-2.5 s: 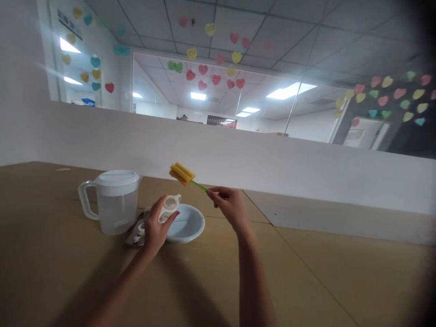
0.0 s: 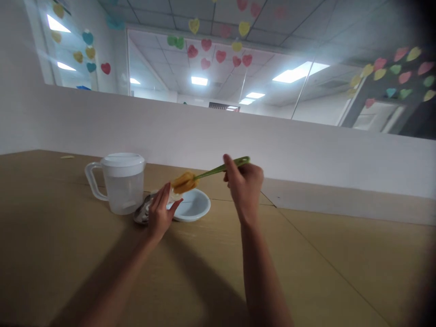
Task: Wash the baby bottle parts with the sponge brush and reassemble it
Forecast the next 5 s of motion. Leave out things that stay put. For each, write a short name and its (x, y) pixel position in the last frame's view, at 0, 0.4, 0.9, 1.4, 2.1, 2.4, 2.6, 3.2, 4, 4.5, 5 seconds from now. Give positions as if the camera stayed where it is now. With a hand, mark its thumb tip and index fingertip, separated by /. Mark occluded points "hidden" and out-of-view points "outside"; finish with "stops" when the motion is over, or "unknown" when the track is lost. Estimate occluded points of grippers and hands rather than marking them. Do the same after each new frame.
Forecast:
yellow sponge brush with green handle: (206, 174) (227, 189) (223, 208) (217, 211) stops
clear baby bottle with white handles: (168, 197) (175, 197) (173, 196) (174, 198) (173, 195) (178, 192) (190, 186) (200, 185) (190, 206) (167, 234) (167, 231)
left hand: (180, 199)/(170, 181) (182, 201)/(174, 184) (182, 201)/(172, 184) (183, 201)/(170, 185) (175, 199)/(167, 186) (182, 200)/(166, 185) (182, 200)/(169, 184) (167, 196)/(167, 184) (158, 193)/(157, 186) (155, 200)/(158, 195) (154, 204)/(157, 200)
right hand: (228, 155)/(224, 174) (228, 179)/(225, 182) (224, 220)/(223, 215) unknown

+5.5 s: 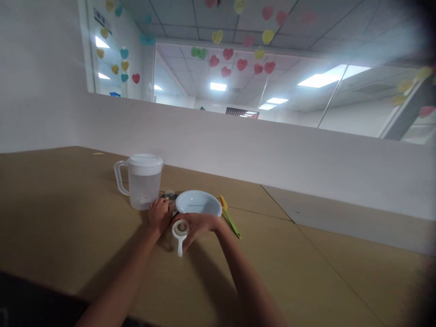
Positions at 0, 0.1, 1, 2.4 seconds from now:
right hand: (184, 256)/(174, 234) (185, 257)/(174, 234) (188, 252)/(184, 226) (222, 203)/(225, 209)

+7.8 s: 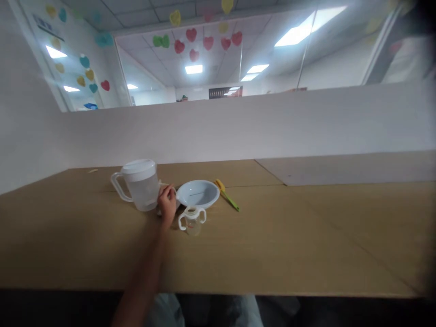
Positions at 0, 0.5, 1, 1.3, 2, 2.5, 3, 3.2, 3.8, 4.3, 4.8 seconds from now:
clear nipple with weighted straw: (164, 185) (165, 185) (169, 185) (173, 184) (187, 180) (193, 192) (191, 199) (191, 198) (191, 198) (193, 201) (194, 201)
thin wire straw brush: (198, 193) (198, 193) (198, 193) (203, 193) (216, 192) hidden hidden hidden hidden hidden hidden
left hand: (173, 190)/(176, 185) (174, 190)/(177, 185) (181, 189)/(180, 184) (183, 190)/(185, 186) (187, 194)/(192, 186) (189, 198)/(196, 196) (190, 199)/(193, 198) (191, 199)/(193, 201) (189, 198)/(192, 202) (190, 198)/(195, 197) (193, 201)/(197, 199)

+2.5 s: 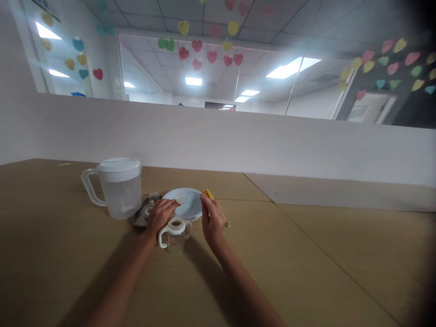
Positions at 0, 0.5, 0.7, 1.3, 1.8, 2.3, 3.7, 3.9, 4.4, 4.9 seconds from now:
clear nipple with weighted straw: (178, 200) (174, 207) (176, 207) (175, 207) (177, 210) (178, 211) (179, 204) (181, 204) (181, 208) (179, 209)
right hand: (205, 204)/(198, 198) (214, 211)/(209, 205) (200, 230)/(193, 222) (186, 238)/(177, 237) (186, 237)/(176, 231) (185, 230)/(177, 214) (182, 223)/(170, 213) (184, 220)/(173, 209) (180, 225)/(174, 213) (178, 227)/(171, 214)

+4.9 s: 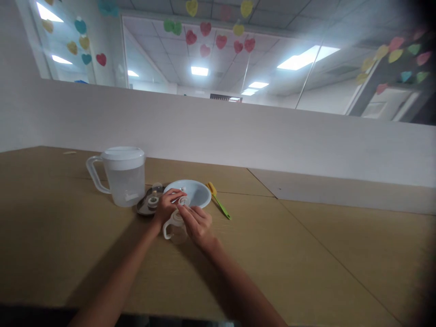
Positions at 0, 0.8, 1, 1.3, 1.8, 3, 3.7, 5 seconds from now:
clear nipple with weighted straw: (183, 200) (181, 200) (181, 202) (180, 202) (179, 197) (193, 199) (185, 174) (186, 210)
thin wire straw brush: (181, 205) (178, 207) (177, 209) (176, 210) hidden hidden hidden (190, 194)
left hand: (180, 199)/(186, 198) (180, 197)/(184, 197) (181, 197)/(184, 198) (182, 198)/(185, 198) (177, 203)/(183, 199) (187, 201)/(191, 202) (185, 178)/(187, 180) (184, 211)/(190, 214)
right hand: (181, 217)/(174, 204) (182, 221)/(177, 208) (181, 224)/(178, 210) (181, 227)/(176, 214) (190, 238)/(177, 228) (216, 197)/(211, 194) (213, 198)/(210, 194) unknown

